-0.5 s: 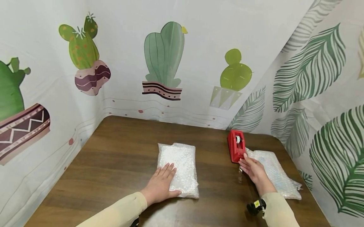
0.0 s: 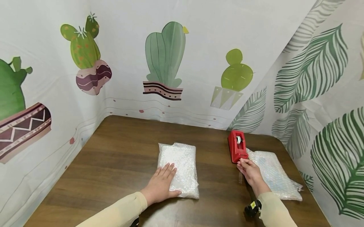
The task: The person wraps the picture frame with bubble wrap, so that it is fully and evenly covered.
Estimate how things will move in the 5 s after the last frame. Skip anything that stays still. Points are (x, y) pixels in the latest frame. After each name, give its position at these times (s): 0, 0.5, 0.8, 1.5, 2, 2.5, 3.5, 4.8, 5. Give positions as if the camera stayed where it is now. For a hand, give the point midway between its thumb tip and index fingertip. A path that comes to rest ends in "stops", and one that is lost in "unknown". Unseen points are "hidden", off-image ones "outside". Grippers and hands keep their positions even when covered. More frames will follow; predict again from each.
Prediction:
strip of clear tape: (241, 175) (241, 175) (240, 175) (240, 174) (238, 166) (219, 161) (182, 163) (172, 164) (172, 164)
right hand: (242, 160) (242, 160) (241, 160) (240, 160) (239, 155) (217, 153) (181, 158) (171, 163) (171, 164)

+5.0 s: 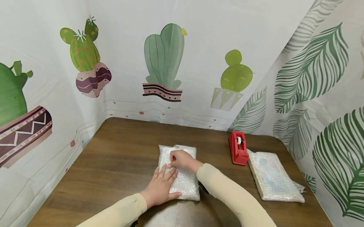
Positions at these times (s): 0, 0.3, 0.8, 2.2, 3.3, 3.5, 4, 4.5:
left hand: (179, 184) (180, 184) (180, 184) (180, 184) (159, 183) (159, 183) (164, 183) unknown
right hand: (172, 165) (174, 166) (184, 164) (196, 167) (194, 179) (194, 179) (199, 179) unknown

